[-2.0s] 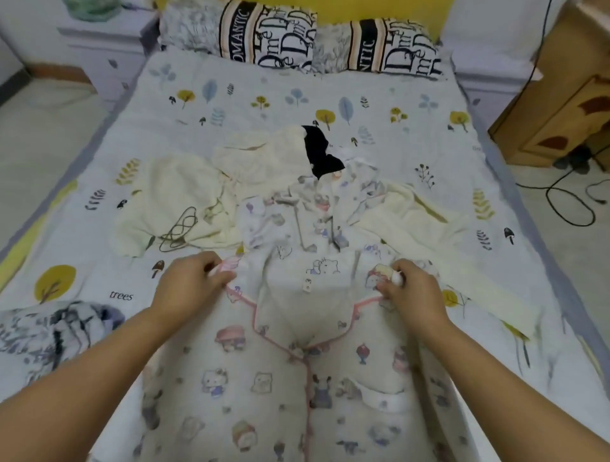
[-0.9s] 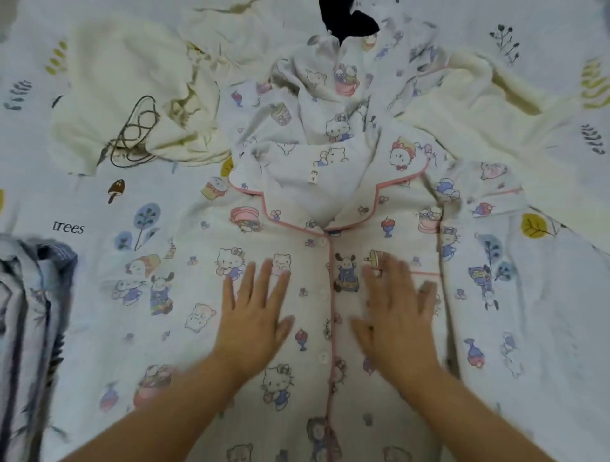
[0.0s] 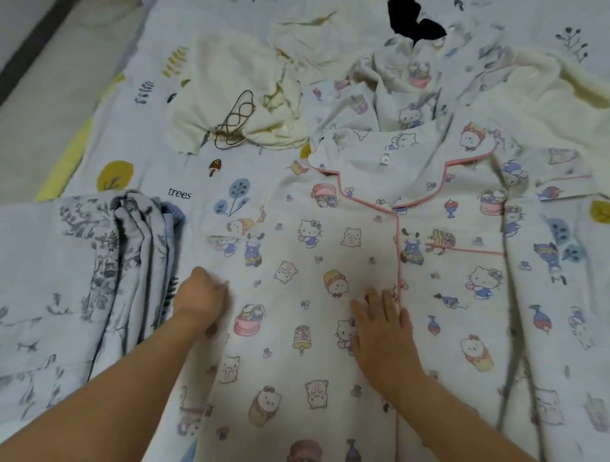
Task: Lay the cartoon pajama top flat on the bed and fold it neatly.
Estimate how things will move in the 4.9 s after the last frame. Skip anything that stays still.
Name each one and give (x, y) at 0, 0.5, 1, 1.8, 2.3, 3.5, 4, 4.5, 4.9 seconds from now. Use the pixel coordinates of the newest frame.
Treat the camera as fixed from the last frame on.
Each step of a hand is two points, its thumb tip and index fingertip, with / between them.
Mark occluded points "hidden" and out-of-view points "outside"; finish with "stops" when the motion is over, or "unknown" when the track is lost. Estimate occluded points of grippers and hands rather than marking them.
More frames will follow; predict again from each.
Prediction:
cartoon pajama top with pink trim: (367, 324) (379, 332) (384, 328) (395, 298) (380, 292) (379, 299) (402, 310) (409, 318) (459, 322)
left hand: (220, 281)/(208, 288) (320, 231)/(324, 224) (290, 270)/(291, 258) (281, 171)/(281, 177) (305, 186)/(272, 159) (361, 249)/(354, 211) (412, 313)/(414, 279) (505, 333)/(505, 338) (487, 264)/(532, 302)
right hand: (351, 340)/(356, 304) (253, 315)/(265, 264) (419, 319)/(437, 308) (451, 351)/(465, 341) (361, 393)/(381, 352) (393, 318)/(414, 287) (514, 323)/(518, 296) outside (491, 309)/(494, 314)

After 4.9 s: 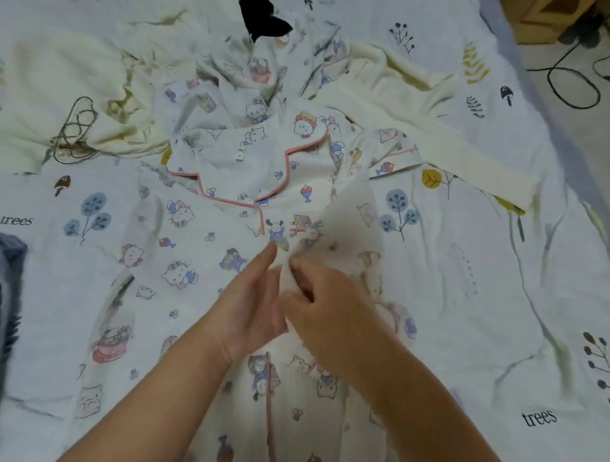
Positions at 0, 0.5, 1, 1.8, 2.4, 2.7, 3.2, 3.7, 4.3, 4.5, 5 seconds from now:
cartoon pajama top with pink trim: (253, 300) (247, 298) (246, 299) (252, 295) (282, 286) (274, 276) (260, 286) (246, 304) (244, 305) (239, 306) (235, 307)
left hand: (282, 241)/(324, 268) (284, 295)/(290, 330) (198, 354)/(199, 352) (189, 317)/(178, 314) (324, 203)/(313, 215) (299, 178)/(288, 193) (227, 253)/(226, 259) (174, 360)/(185, 349) (184, 363)/(176, 315) (156, 353)/(150, 330) (159, 391)/(163, 355)
right hand: (277, 282)/(275, 286) (310, 327)/(306, 308) (326, 252)/(326, 236) (363, 256)/(376, 231) (352, 278)/(350, 263) (390, 269)/(383, 252) (318, 299)/(312, 261) (296, 244)/(299, 239) (256, 316)/(263, 277) (244, 357)/(247, 323) (237, 414)/(237, 368)

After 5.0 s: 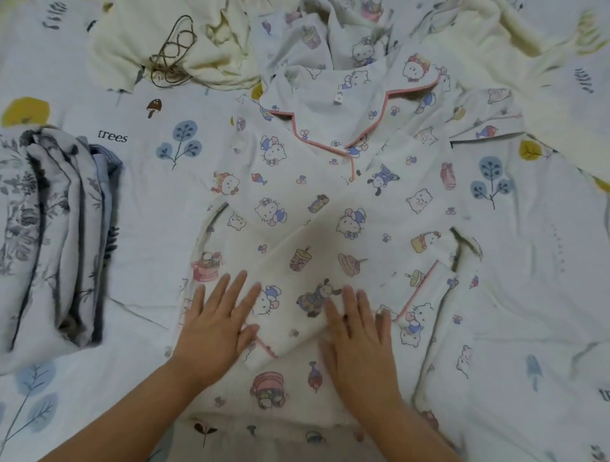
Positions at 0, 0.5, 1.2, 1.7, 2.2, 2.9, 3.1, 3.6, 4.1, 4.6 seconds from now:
cartoon pajama top with pink trim: (329, 248) (329, 251) (335, 249) (359, 198) (344, 155) (345, 152) (354, 148) (331, 237) (334, 229) (337, 219)
left hand: (259, 312)/(253, 283) (216, 341)/(210, 325) (177, 356)/(217, 355) (216, 195)/(232, 207) (229, 123)/(225, 131) (239, 167)/(221, 176) (230, 158)/(223, 161) (207, 238)/(188, 247) (197, 179)/(179, 166) (286, 143)/(278, 146)
right hand: (325, 347)/(326, 305) (485, 415)/(469, 365) (486, 371)/(474, 357) (505, 223)/(498, 220) (450, 151)/(455, 160) (433, 184)/(450, 195) (448, 179)/(450, 187) (441, 237)/(455, 252) (449, 187)/(472, 174) (392, 144)/(397, 148)

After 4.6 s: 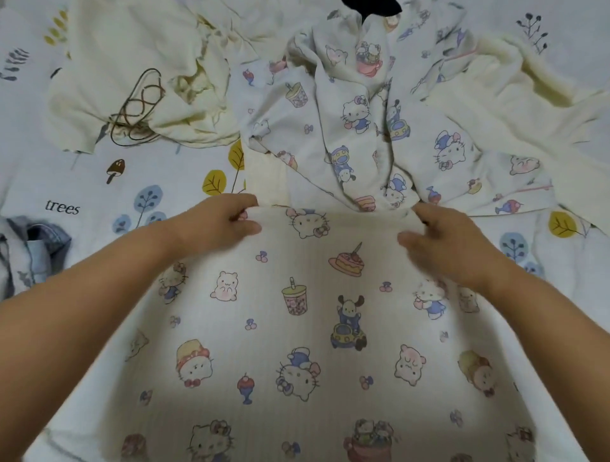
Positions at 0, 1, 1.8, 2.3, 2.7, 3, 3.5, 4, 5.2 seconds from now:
cartoon pajama top with pink trim: (319, 329) (320, 335) (314, 346) (223, 381) (215, 361) (184, 368) (198, 343) (187, 348) (121, 409)
left hand: (261, 222)/(251, 228) (311, 395)/(298, 341) (339, 399)/(336, 350) (114, 302)/(181, 308) (199, 313)/(200, 308) (197, 332)/(198, 318) (202, 297)/(183, 306) (182, 285)/(149, 238) (133, 406)/(138, 355)
right hand: (390, 233)/(397, 240) (330, 380)/(349, 334) (460, 414)/(468, 419) outside/(146, 412) (239, 451)/(226, 366) outside/(191, 400) (224, 366)/(267, 315) (216, 350)/(263, 296) (197, 382)/(225, 347)

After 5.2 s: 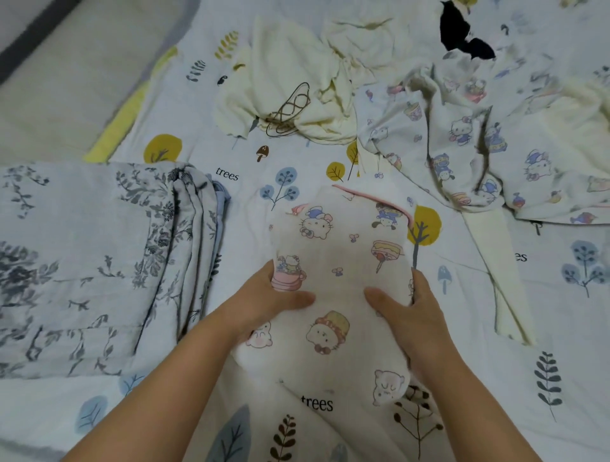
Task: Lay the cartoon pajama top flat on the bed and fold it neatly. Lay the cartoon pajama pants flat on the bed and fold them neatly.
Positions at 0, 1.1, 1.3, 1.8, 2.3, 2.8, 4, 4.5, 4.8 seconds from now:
cartoon pajama top with pink trim: (334, 286) (45, 256) (33, 255) (63, 252) (46, 224) (46, 224) hidden hidden hidden
cartoon pajama pants: (472, 133) (472, 133) (472, 133) (472, 133) (472, 133) (472, 133) (472, 127) (544, 59) outside
left hand: (314, 300)/(312, 270) outside (6, 249)/outside (53, 255)/(40, 220) (56, 250)/(77, 237) (291, 204)/(293, 182) (417, 131)/(407, 118) (467, 18)/(491, 17) unknown
right hand: (367, 287)/(386, 267) (79, 288)/(132, 225) (79, 269)/(125, 210) (81, 278)/(107, 224) (128, 261)/(153, 258) (386, 218)/(384, 211) (480, 182)/(471, 162) (531, 154)/(527, 142) outside

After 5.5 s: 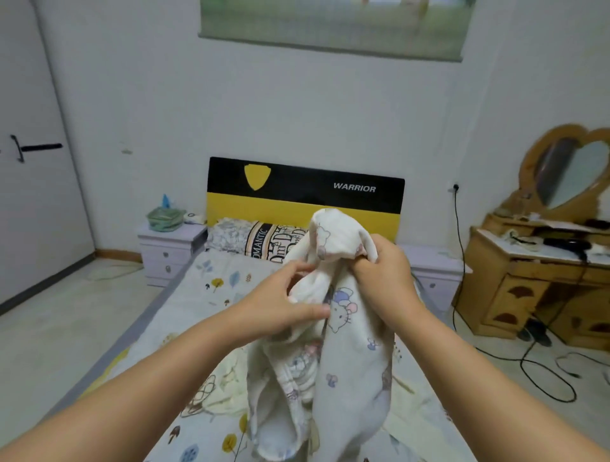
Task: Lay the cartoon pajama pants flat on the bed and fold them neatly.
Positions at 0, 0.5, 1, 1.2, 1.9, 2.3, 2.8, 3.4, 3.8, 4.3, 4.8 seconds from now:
cartoon pajama pants: (324, 338) (302, 365) (293, 369) (283, 366) (350, 407) (341, 424) (363, 420) outside outside outside outside
left hand: (329, 307)/(325, 278) (305, 184)/(311, 177) (288, 181)/(303, 167) (268, 170)/(281, 151) (251, 260)/(254, 264) (268, 252)/(287, 250) (271, 246)/(268, 240) unknown
right hand: (356, 257)/(352, 257) (335, 333)/(332, 328) (306, 301)/(339, 260) (356, 356)/(334, 326) (435, 310)/(442, 297) (452, 350)/(458, 351) (487, 336)/(497, 342) unknown

